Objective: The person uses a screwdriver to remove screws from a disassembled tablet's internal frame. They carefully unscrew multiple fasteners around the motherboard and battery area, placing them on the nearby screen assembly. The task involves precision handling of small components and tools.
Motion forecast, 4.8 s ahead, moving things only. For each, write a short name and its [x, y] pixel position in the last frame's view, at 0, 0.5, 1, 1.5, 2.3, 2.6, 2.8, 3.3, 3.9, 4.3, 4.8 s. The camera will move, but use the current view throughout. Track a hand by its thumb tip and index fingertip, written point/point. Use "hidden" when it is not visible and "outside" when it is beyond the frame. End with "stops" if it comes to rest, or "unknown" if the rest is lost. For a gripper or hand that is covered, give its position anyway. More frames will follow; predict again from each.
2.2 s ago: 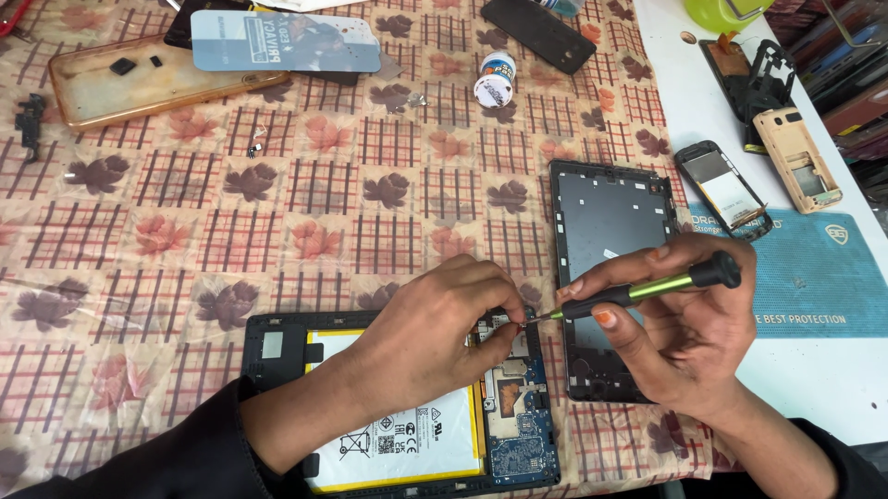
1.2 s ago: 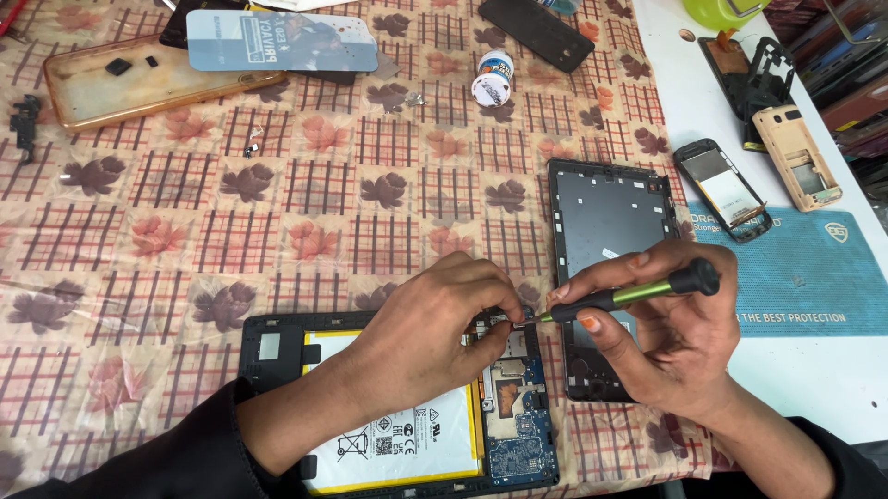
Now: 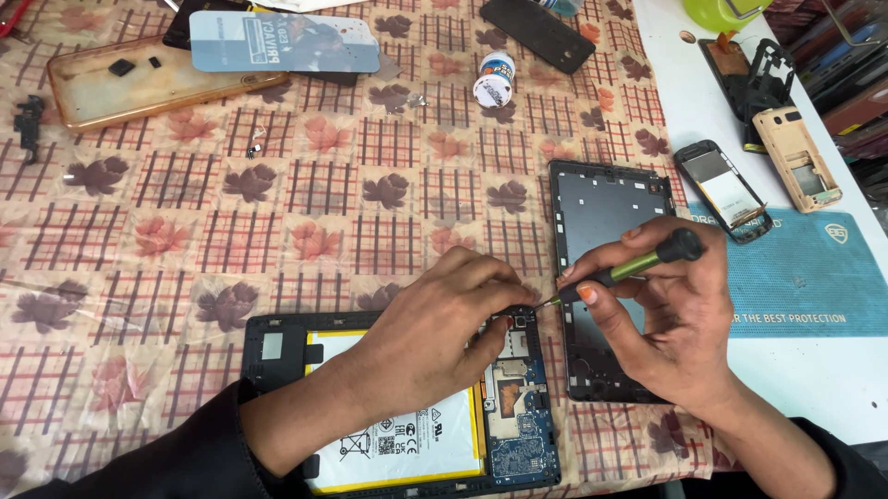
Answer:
green and black screwdriver: [620, 272] [620, 270] [625, 269] [623, 271] [631, 270] [627, 274] [627, 275] [627, 290] [624, 287] [635, 275] [627, 284]
left hand: [502, 335]/[527, 302] [503, 334]/[527, 303] [515, 340]/[529, 304] [519, 342]/[527, 306] [518, 340]/[527, 303] [518, 340]/[528, 303] [518, 340]/[527, 303] [518, 339]/[524, 304] [517, 345]/[522, 319] [511, 345]/[517, 319] [512, 331]/[524, 300]
right hand: [591, 289]/[639, 233] [589, 288]/[635, 234] [597, 286]/[641, 232] [595, 287]/[638, 233] [599, 285]/[648, 234] [594, 291]/[645, 236] [596, 291]/[645, 240] [597, 301]/[647, 260] [595, 299]/[644, 255] [603, 287]/[656, 243] [597, 295]/[648, 250]

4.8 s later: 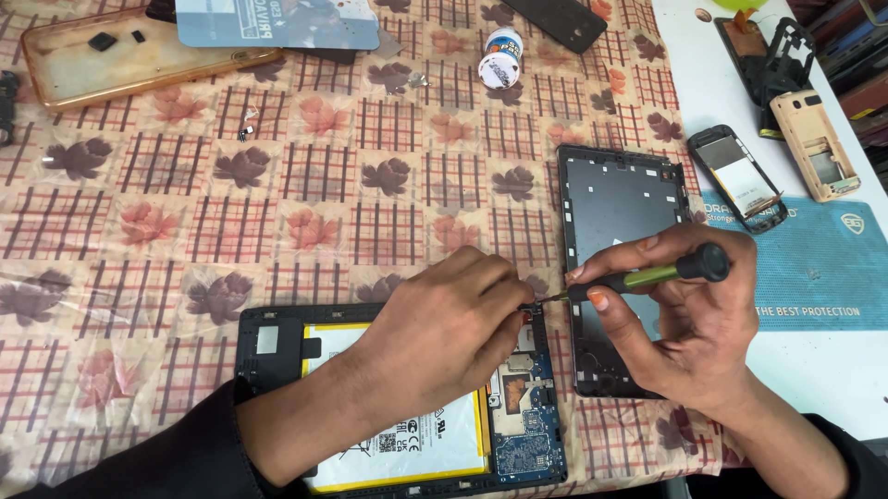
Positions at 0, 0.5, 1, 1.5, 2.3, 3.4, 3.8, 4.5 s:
green and black screwdriver: [635, 280] [636, 275] [635, 250] [632, 241] [636, 244] [652, 259] [646, 266] [646, 272]
right hand: [603, 291]/[659, 245] [605, 288]/[660, 235] [614, 264]/[651, 206] [614, 254]/[644, 197] [618, 258]/[648, 198] [632, 269]/[666, 210] [626, 279]/[664, 220] [626, 283]/[666, 226]

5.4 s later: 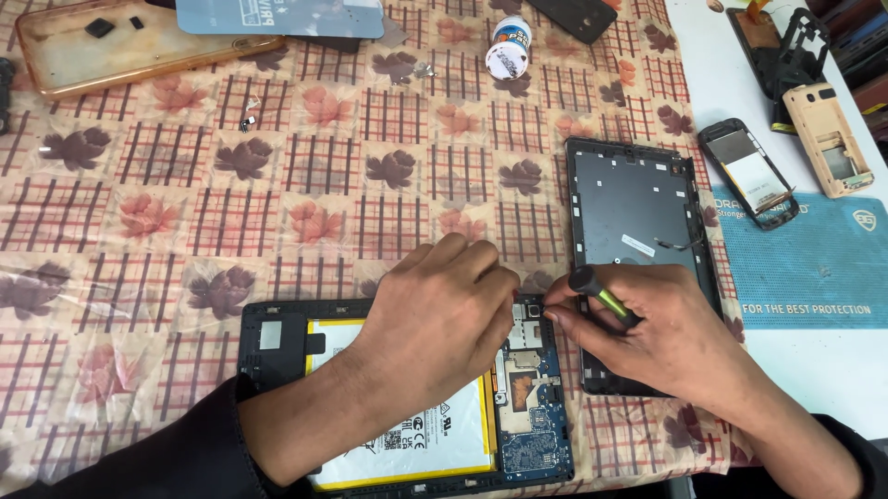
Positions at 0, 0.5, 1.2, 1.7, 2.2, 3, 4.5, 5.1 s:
green and black screwdriver: [609, 301] [593, 305] [602, 291] [679, 277] [672, 249] [658, 260] [621, 279] [614, 259]
left hand: [504, 304]/[498, 297] [501, 304]/[494, 301] [504, 306]/[498, 298] [510, 332]/[534, 298] [498, 329]/[528, 297] [501, 313]/[506, 294] [453, 323]/[454, 295] [456, 332]/[456, 301]
right hand: [559, 324]/[555, 298] [568, 316]/[553, 292] [563, 311]/[551, 291] [679, 254]/[678, 185] [657, 248]/[738, 187] [639, 260]/[728, 213] [624, 291]/[680, 251] [602, 289]/[652, 224]

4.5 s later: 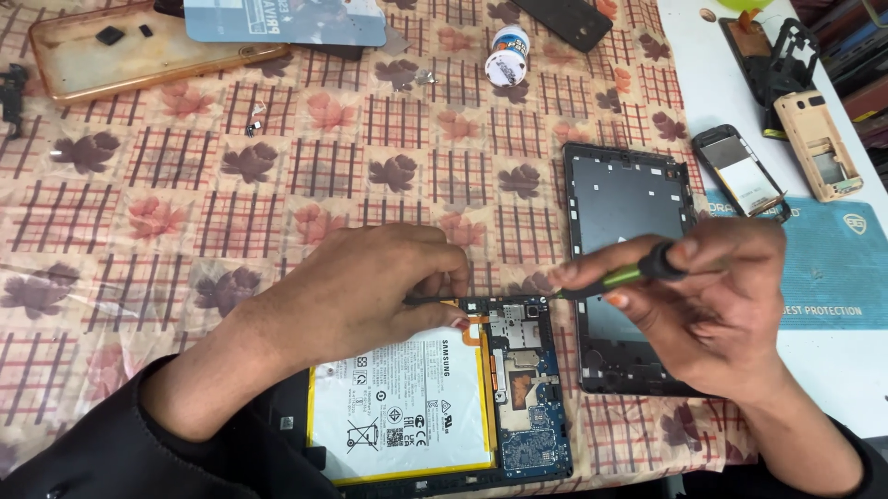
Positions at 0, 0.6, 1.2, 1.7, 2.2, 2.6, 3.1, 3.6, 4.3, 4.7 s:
green and black screwdriver: [616, 279] [609, 259] [615, 263] [603, 265] [634, 244] [581, 291] [596, 288] [648, 261] [590, 287] [520, 288]
right hand: [619, 290]/[672, 250] [598, 288]/[644, 224] [599, 278]/[672, 221] [579, 291]/[687, 251] [620, 246]/[716, 179] [654, 240]/[665, 179] [589, 275]/[590, 223] [611, 290]/[612, 277] [565, 305]/[556, 297] [505, 308]/[505, 296]

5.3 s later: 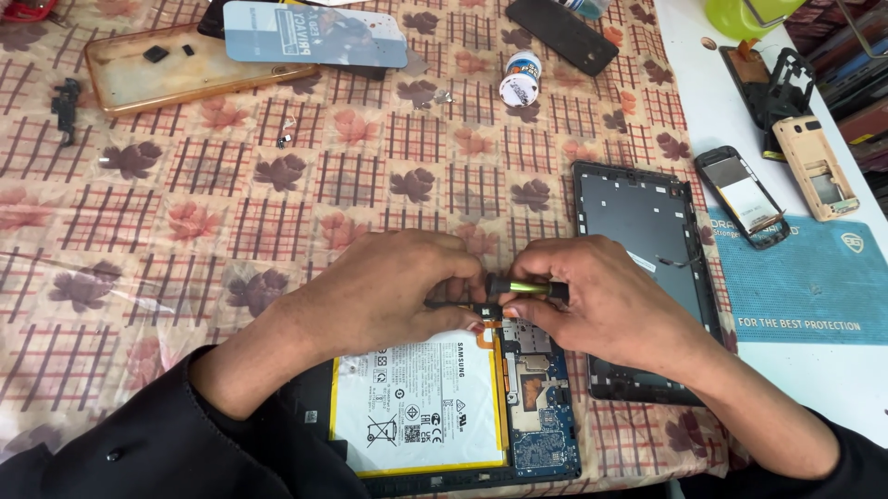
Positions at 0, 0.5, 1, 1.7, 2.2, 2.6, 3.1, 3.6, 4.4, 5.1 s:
green and black screwdriver: [533, 288] [533, 275] [502, 308] [526, 280] [523, 255] [522, 262] [536, 258] [529, 293] [557, 283] [559, 266]
left hand: [472, 327]/[466, 305] [468, 331]/[474, 301] [468, 332]/[473, 300] [472, 334]/[484, 282] [474, 335]/[467, 292] [475, 334]/[464, 297] [475, 335]/[474, 297] [468, 331]/[462, 300] [468, 334]/[478, 310] [470, 331]/[486, 304]
right hand: [515, 313]/[515, 296] [506, 315]/[504, 301] [542, 264]/[503, 216] [535, 288]/[510, 219] [524, 285]/[555, 201] [523, 287]/[557, 210] [523, 285]/[570, 209] [533, 316]/[562, 264] [528, 304]/[581, 235] [540, 283]/[618, 227]

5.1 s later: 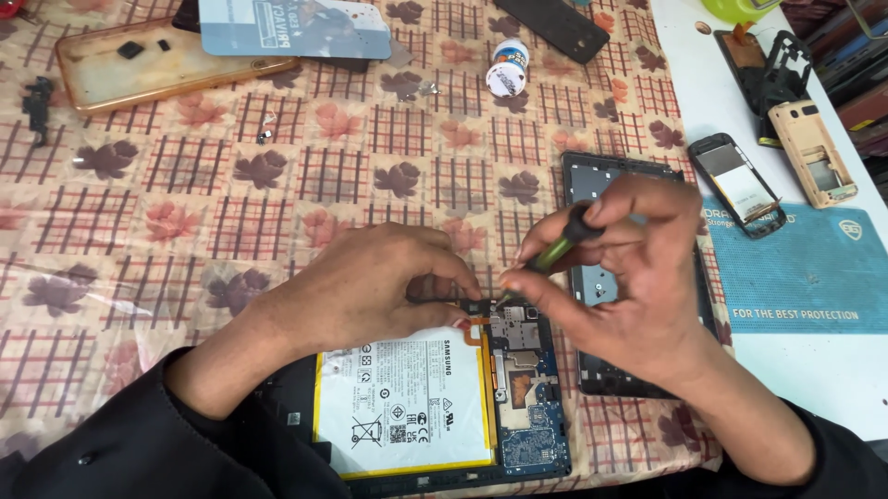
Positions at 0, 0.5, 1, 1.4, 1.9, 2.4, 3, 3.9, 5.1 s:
green and black screwdriver: [547, 259] [564, 246] [656, 293] [627, 310] [634, 308] [629, 357] [610, 349] [613, 348] [689, 247]
right hand: [529, 276]/[606, 218] [549, 250]/[634, 185] [644, 297]/[750, 235] [612, 330]/[697, 263] [616, 326]/[708, 263] [598, 377]/[669, 321] [621, 388]/[653, 325] [617, 406]/[657, 330] [681, 265]/[784, 197]

